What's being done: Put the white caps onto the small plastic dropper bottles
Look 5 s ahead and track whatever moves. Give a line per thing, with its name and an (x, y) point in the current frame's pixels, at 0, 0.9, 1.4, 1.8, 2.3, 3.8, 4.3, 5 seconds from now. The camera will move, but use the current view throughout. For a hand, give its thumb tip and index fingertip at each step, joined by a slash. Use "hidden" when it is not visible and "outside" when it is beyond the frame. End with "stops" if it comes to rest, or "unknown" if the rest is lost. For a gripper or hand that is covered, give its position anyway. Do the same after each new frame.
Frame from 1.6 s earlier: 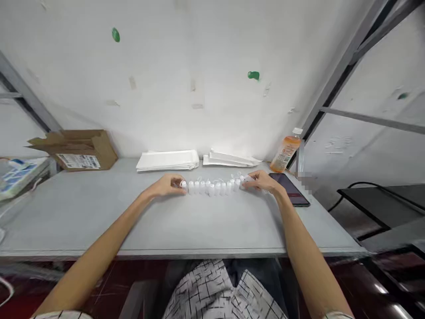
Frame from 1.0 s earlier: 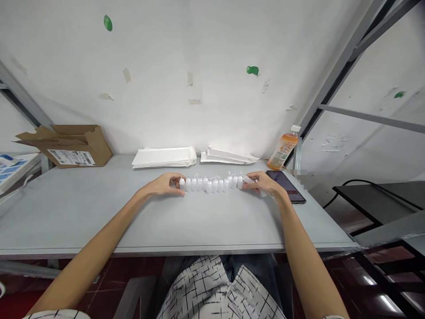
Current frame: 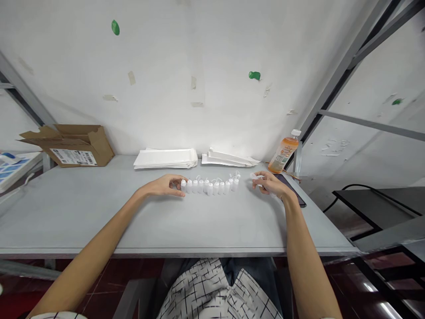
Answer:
small plastic dropper bottle: (252, 181) (257, 174) (244, 183) stops
right hand: (251, 182)/(254, 178) (250, 177)/(256, 175) (241, 187)/(242, 183) (242, 186)/(241, 176) (254, 185)/(250, 174) (247, 181)/(250, 179) (246, 188)/(245, 182) (242, 174)/(239, 172)

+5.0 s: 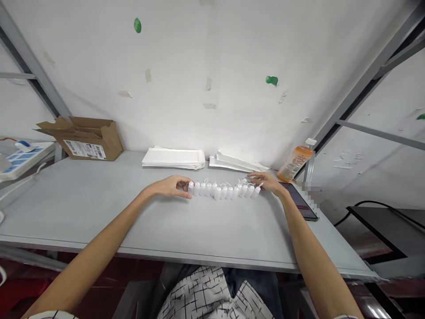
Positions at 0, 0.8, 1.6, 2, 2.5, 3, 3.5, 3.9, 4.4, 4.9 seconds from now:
white padded envelope: (242, 161) (242, 161) (242, 161) (242, 161) (242, 161) (242, 161) (242, 161) (240, 160) (242, 152) (215, 153)
small plastic dropper bottle: hidden (250, 183) (265, 178) (268, 178) (263, 191) (260, 192) (261, 192) (261, 192) (261, 192) hidden
left hand: (192, 196)/(193, 192) (192, 196)/(194, 191) (192, 195)/(193, 192) (192, 195)/(192, 192) (192, 195)/(193, 192) (192, 195)/(193, 190) (192, 195)/(193, 191) (192, 197)/(193, 191) (192, 181)/(191, 179) (215, 171)/(215, 140)
right hand: (249, 180)/(246, 177) (249, 184)/(248, 184) (265, 165)/(266, 169) (272, 168)/(274, 173) (267, 181)/(268, 184) (264, 184)/(264, 186) (267, 171)/(267, 176) (259, 168)/(257, 164) (268, 154)/(264, 153) (238, 159)/(228, 157)

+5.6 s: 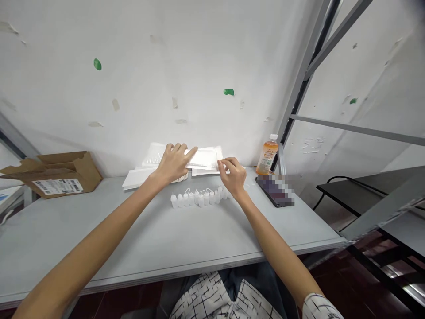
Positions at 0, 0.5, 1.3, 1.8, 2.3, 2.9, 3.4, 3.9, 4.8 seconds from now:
white padded envelope: (185, 157) (197, 144) (207, 133) (207, 134) (206, 135) (194, 136) (158, 165) (157, 174) (154, 174)
small plastic dropper bottle: hidden hidden hidden hidden hidden hidden hidden (230, 179) (189, 172)
left hand: (180, 161)/(195, 149) (199, 149)/(213, 146) (211, 141)/(221, 138) (213, 145)/(222, 141) (217, 150)/(228, 145) (198, 146)/(211, 138) (168, 171)/(168, 158) (169, 182)/(169, 174) (190, 175)/(191, 169)
right hand: (220, 161)/(218, 164) (228, 166)/(231, 162) (241, 160)/(237, 160) (236, 161)/(236, 164) (237, 159)/(238, 165) (234, 159)/(239, 166) (235, 157)/(244, 164) (224, 172)/(231, 172) (192, 164)/(196, 166)

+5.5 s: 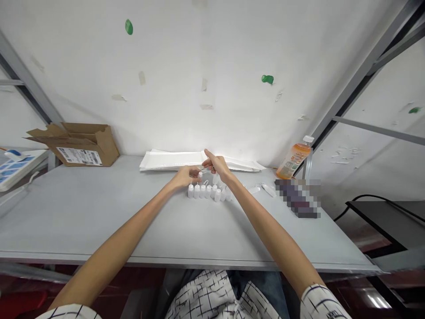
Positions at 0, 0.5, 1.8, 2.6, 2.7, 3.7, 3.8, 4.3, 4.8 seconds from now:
right hand: (204, 149)/(203, 165) (209, 157)/(209, 165) (208, 179)/(206, 175) (203, 176)/(205, 178) (201, 177)/(205, 178) (256, 178)/(258, 180) (261, 181)/(264, 182) (251, 183)/(260, 188) (253, 182)/(254, 180)

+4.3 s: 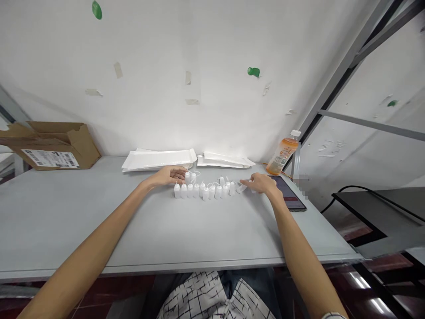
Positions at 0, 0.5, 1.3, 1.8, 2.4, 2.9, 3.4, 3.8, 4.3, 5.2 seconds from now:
small plastic dropper bottle: (242, 188) (247, 183) (213, 164) (184, 156) (177, 173) (180, 177) stops
small plastic dropper bottle: hidden hidden (220, 156) (193, 154) (214, 167) (211, 174) (209, 174) (214, 171) (202, 178) (200, 177)
left hand: (186, 183)/(189, 173) (186, 184)/(189, 173) (189, 166)/(188, 163) (190, 165)/(189, 165) (180, 179)/(176, 177) (185, 183)/(181, 180) (185, 183)/(183, 181) stops
right hand: (241, 180)/(250, 185) (243, 179)/(245, 177) (215, 157)/(216, 157) (190, 154)/(189, 151) (212, 164)/(215, 170) (209, 173)/(212, 171) (208, 172)/(210, 171) (216, 167)/(211, 169) (203, 182)/(208, 180) (202, 183)/(201, 177)

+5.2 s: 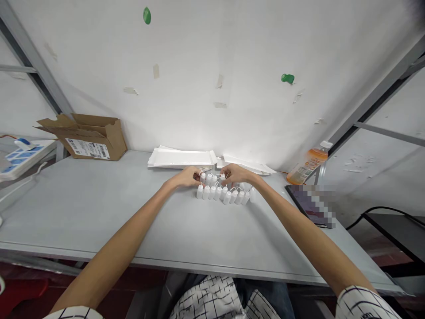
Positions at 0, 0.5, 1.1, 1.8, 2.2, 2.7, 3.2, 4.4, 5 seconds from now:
small plastic dropper bottle: (242, 186) (242, 186) (242, 186) (246, 178) (233, 178) (226, 181) stops
left hand: (205, 186)/(201, 184) (206, 186)/(201, 184) (206, 186)/(198, 183) (205, 185)/(200, 183) (206, 185)/(200, 184) (206, 186)/(199, 184) (206, 186)/(200, 183) (226, 152)/(222, 146) (240, 161)/(258, 144)
right hand: (223, 186)/(222, 179) (234, 174)/(233, 172) (239, 190)/(245, 185) (241, 181)/(247, 175) (233, 180)/(237, 173) (228, 185)/(228, 179) (228, 186)/(227, 180) (268, 165)/(262, 162) (266, 164)/(259, 158)

